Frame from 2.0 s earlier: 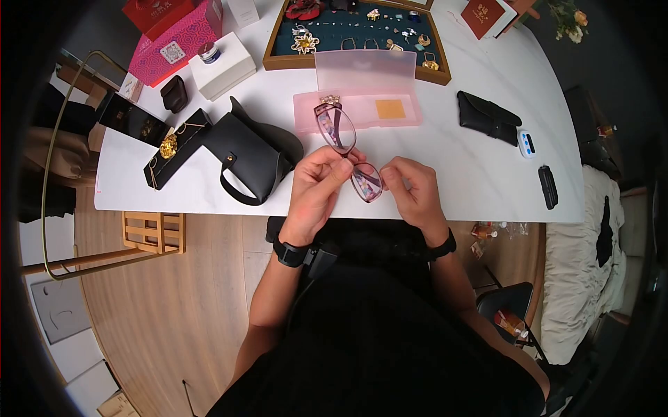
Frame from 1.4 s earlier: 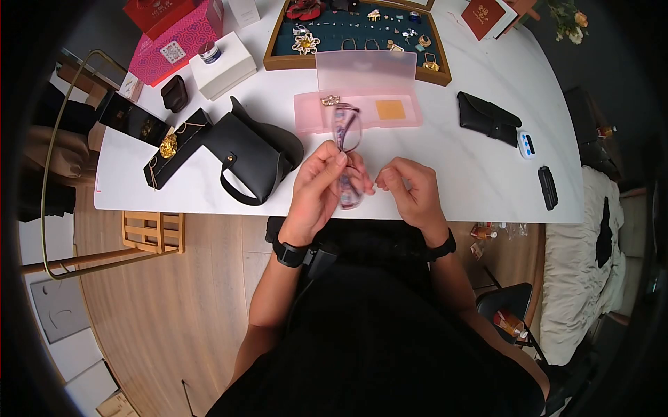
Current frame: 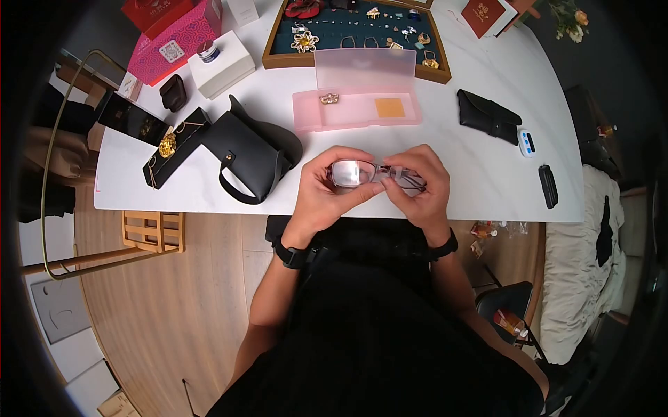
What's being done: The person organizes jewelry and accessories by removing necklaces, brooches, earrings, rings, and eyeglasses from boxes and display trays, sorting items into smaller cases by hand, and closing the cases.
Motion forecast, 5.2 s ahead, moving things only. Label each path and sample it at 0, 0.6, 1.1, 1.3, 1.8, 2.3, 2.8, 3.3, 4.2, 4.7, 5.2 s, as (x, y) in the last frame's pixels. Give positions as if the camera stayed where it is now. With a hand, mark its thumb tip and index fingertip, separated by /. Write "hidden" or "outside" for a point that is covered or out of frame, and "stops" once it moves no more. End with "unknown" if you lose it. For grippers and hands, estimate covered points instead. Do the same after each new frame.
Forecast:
left hand: (377, 190)/(370, 160) (375, 185)/(364, 159) (377, 185)/(369, 151) (375, 186)/(369, 152) (373, 185)/(365, 155) (374, 187)/(366, 157) (370, 177)/(354, 160) (352, 184)/(361, 154) (375, 189)/(368, 157) (374, 183)/(369, 162) (364, 177)/(363, 170)
right hand: (384, 179)/(388, 159) (391, 180)/(397, 156) (387, 178)/(415, 134) (393, 176)/(415, 138) (383, 179)/(406, 142) (387, 179)/(408, 146) (382, 186)/(395, 152) (390, 179)/(401, 149) (395, 181)/(405, 152) (393, 183)/(402, 155) (380, 190)/(389, 164)

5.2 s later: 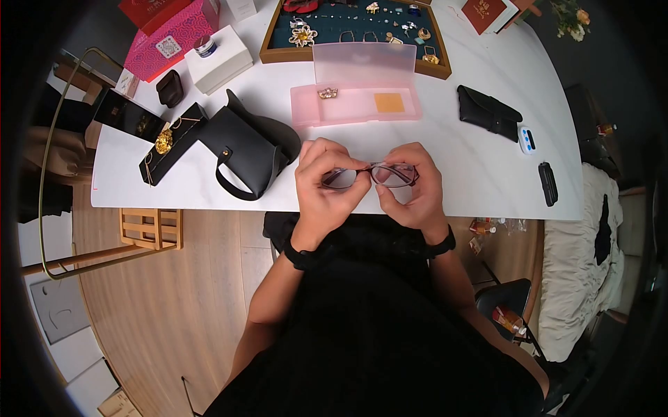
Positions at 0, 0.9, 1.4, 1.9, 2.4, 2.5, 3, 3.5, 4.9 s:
purple-framed eyeglasses: (369, 174) (370, 170) (386, 154) (378, 150) (388, 115) (386, 97) (374, 104) (371, 105) (394, 79)
left hand: (363, 173)/(362, 166) (362, 179)/(365, 160) (365, 169)/(348, 123) (362, 167)/(348, 130) (350, 154)/(319, 115) (349, 154)/(324, 120) (349, 155)/(341, 136) (351, 157)/(345, 140) (348, 156)/(331, 181)
right hand: (379, 186)/(388, 160) (383, 180)/(393, 154) (395, 170)/(413, 143) (423, 142)/(407, 132) (435, 112)/(427, 105) (431, 93)/(423, 89) (415, 96)/(410, 93) (414, 96)/(409, 89) (431, 85)/(427, 80)

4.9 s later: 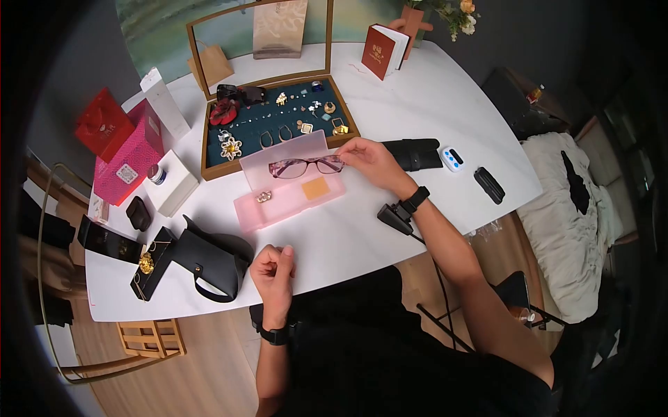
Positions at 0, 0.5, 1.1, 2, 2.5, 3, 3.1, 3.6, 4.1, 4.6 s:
purple-framed eyeglasses: (308, 167) (336, 126) (333, 80) (320, 90) stops
right hand: (341, 158)/(337, 155) (369, 132)/(364, 131) (361, 81)/(359, 82) (343, 88)/(343, 90) (344, 89)/(344, 91) (340, 85)/(340, 85) (330, 103)/(329, 98) (318, 157)/(313, 140) (287, 195)/(279, 187) (272, 206)/(269, 201)

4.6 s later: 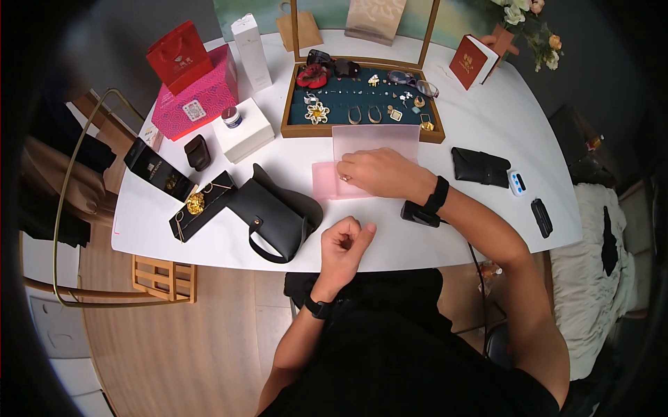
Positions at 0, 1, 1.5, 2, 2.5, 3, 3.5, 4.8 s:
small gold jeweled ornament: (345, 177) (345, 216) (350, 216) (359, 214) (359, 213) (358, 216) (360, 221) (361, 225)
left hand: (370, 226)/(357, 246) (327, 211)/(360, 205) (331, 211)/(365, 206) (339, 211)/(371, 212) (341, 211)/(372, 211) (336, 212)/(366, 216) (340, 214)/(366, 232) (355, 224)/(352, 236)
right hand: (352, 180)/(350, 174) (354, 227)/(341, 211) (363, 222)/(356, 208) (370, 221)/(370, 208) (371, 222)/(369, 206) (370, 225)/(368, 210) (370, 233)/(368, 218) (372, 225)/(358, 213)

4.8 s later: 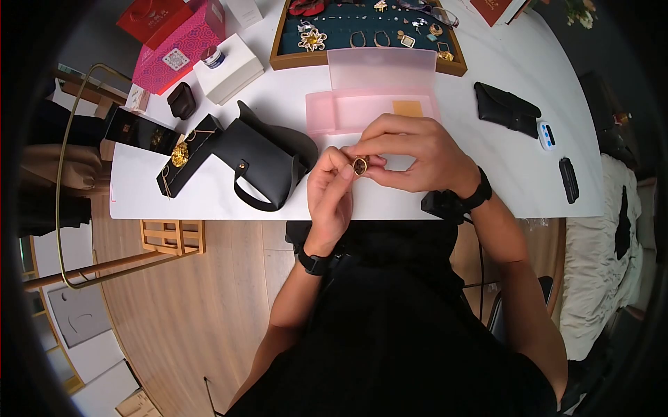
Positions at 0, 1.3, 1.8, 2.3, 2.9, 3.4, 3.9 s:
small gold jeweled ornament: (359, 166) (359, 167) (364, 156) (362, 148) (361, 150) (364, 151) (358, 149)
left hand: (351, 165)/(348, 179) (344, 167)/(348, 162) (346, 161)/(354, 146) (352, 161)/(351, 131) (346, 154)/(362, 133) (346, 160)/(356, 137) (339, 161)/(348, 137)
right hand: (375, 166)/(356, 151) (370, 178)/(361, 156) (368, 172)/(360, 151) (370, 158)/(365, 141) stops

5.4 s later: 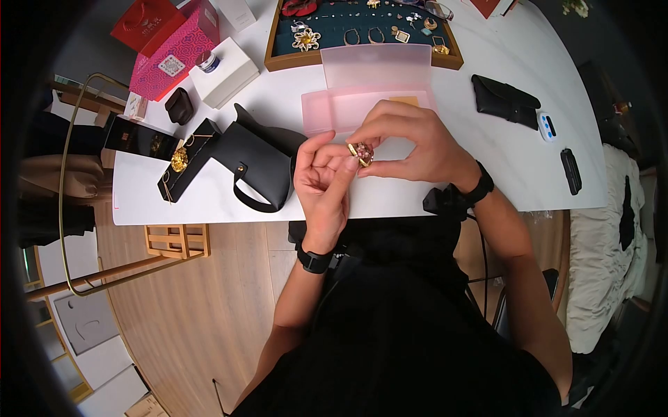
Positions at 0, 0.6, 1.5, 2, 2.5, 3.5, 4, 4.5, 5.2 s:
left hand: (352, 162)/(333, 132) (355, 163)/(356, 137) (348, 174)/(368, 142) (351, 178)/(355, 146) (368, 182)/(353, 141) (348, 170)/(348, 146) (351, 164)/(352, 132) (353, 166)/(346, 137) (357, 160)/(344, 137)
right hand: (364, 172)/(355, 147) (366, 179)/(360, 145) (367, 182)/(363, 150) (369, 173)/(355, 155) (374, 166)/(358, 155) (370, 165)/(364, 150) (369, 161)/(366, 144) (368, 162)/(361, 142) (380, 152)/(364, 119)

